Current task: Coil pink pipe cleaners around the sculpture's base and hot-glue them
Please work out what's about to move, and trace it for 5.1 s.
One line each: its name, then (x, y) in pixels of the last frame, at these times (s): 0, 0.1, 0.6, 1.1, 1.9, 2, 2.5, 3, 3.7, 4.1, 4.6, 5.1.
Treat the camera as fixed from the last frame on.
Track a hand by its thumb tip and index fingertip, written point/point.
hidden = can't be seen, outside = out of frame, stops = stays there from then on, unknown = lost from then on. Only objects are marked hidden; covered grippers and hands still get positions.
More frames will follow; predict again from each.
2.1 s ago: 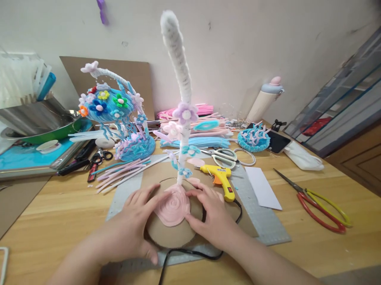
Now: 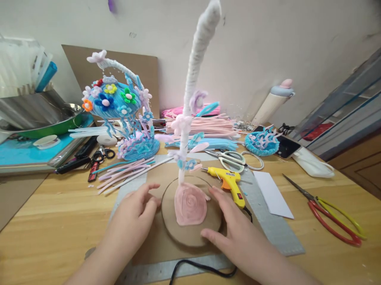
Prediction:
white flowered pipe-cleaner sculpture on round cardboard base: (183, 149) (163, 162) (152, 159) (148, 159) (147, 160) (146, 160) (146, 160) (147, 160) (148, 160) (148, 159) (147, 159) (144, 157)
left hand: (153, 196)/(160, 187) (150, 199)/(157, 196) (183, 205)/(194, 194) (187, 200)/(193, 196) (188, 197)/(193, 193) (187, 197)/(193, 193) (188, 198)/(193, 195) (188, 198)/(193, 196) (187, 197)/(193, 194) (188, 198)/(193, 197) (186, 202)/(192, 200) (176, 200)/(182, 189)
right hand: (206, 227)/(209, 189) (204, 230)/(205, 187) (208, 203)/(196, 195) (210, 206)/(197, 197) (210, 205)/(197, 200) stops

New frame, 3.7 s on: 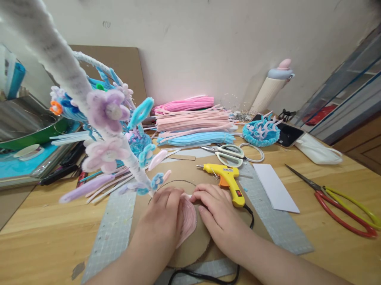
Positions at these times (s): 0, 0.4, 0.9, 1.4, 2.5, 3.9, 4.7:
left hand: (179, 202)/(186, 197) (180, 203)/(187, 201) (179, 207)/(186, 203) (168, 205)/(175, 192) (164, 207)/(175, 194) (163, 211)/(180, 201) (163, 207)/(172, 190)
right hand: (203, 206)/(191, 204) (202, 206)/(191, 204) (202, 207)/(191, 205) (203, 207)/(191, 205) (203, 208)/(191, 205) (203, 206)/(190, 204) (195, 209)/(190, 205)

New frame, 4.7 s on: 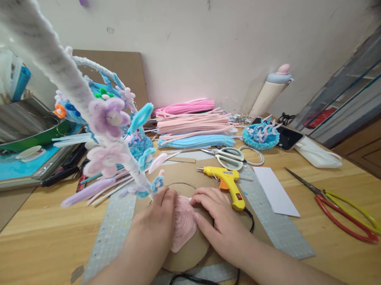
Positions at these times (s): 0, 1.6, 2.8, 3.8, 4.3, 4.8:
white flowered pipe-cleaner sculpture on round cardboard base: (133, 166) (140, 165) (149, 159) stops
left hand: (163, 209)/(173, 192) (151, 236)/(169, 215) (180, 205)/(188, 210) (181, 206)/(189, 215) stops
right hand: (195, 212)/(191, 208) (206, 230)/(190, 214) (204, 240)/(186, 228) (204, 238)/(186, 228) (205, 235)/(186, 225) (206, 240)/(186, 224)

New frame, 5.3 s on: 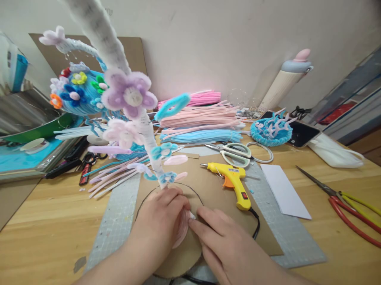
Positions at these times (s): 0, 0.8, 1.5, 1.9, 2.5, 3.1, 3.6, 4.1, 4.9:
left hand: (183, 205)/(189, 213) (166, 206)/(170, 203) (153, 220)/(179, 197) (156, 214)/(173, 195) (175, 216)/(186, 207) (181, 216)/(189, 209) (179, 217)/(188, 209) (181, 217)/(192, 212) (182, 218)/(193, 212)
right hand: (207, 240)/(186, 223) (206, 240)/(185, 224) (208, 242)/(184, 225) (208, 243)/(184, 224) (213, 237)/(192, 229) (206, 245)/(187, 229) (208, 245)/(195, 248) (204, 226)/(211, 233) (194, 247)/(183, 235)

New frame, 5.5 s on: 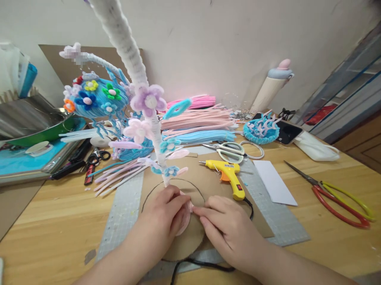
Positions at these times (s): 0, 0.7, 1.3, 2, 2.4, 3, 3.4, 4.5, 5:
white flowered pipe-cleaner sculpture on round cardboard base: (159, 148) (159, 149) (160, 148) (159, 149) (155, 150) (168, 141) (168, 141) (168, 146) (168, 144)
left hand: (185, 206)/(195, 203) (185, 206)/(195, 203) (185, 206)/(195, 203) (176, 212)/(186, 193) (170, 248)/(162, 204) (149, 212)/(144, 192) (149, 200)/(143, 186) (147, 190)/(151, 186) (155, 195)/(160, 191)
right hand: (204, 218)/(191, 214) (200, 223)/(188, 216) (199, 224)/(189, 219) (206, 216)/(195, 216) (211, 219)/(197, 206) (209, 216)/(221, 223) (228, 209)/(216, 201) (189, 123)/(190, 118) (234, 54)/(226, 54)

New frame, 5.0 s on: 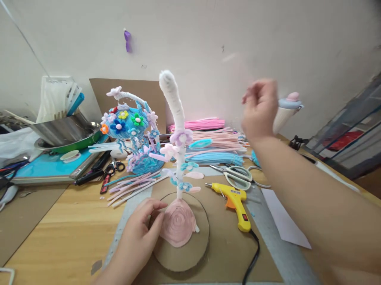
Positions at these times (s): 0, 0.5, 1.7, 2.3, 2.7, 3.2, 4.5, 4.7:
white flowered pipe-cleaner sculpture on round cardboard base: (180, 166) (180, 165) (147, 171) (146, 180) (150, 182) (147, 182) (140, 178) (140, 179)
light pink pipe cleaner: (245, 75) (262, 267) (253, 247) (243, 247) (242, 253) (245, 254) (236, 246) (236, 246)
yellow hot glue gun: (235, 198) (235, 198) (235, 198) (235, 198) (235, 198) (237, 187) (230, 204) (230, 204)
left hand: (164, 213)/(168, 209) (158, 214)/(163, 197) (186, 214)/(196, 204) (185, 216)/(195, 203) (207, 234)/(212, 231) (191, 230)/(203, 224) (189, 229)/(203, 217) (189, 229)/(203, 216)
right hand: (242, 96)/(236, 93) (239, 227)/(229, 225) (220, 217)/(206, 203) (220, 224)/(206, 217) (226, 214)/(232, 229) (236, 204)/(235, 201) (224, 207)/(222, 221) (223, 207)/(223, 221)

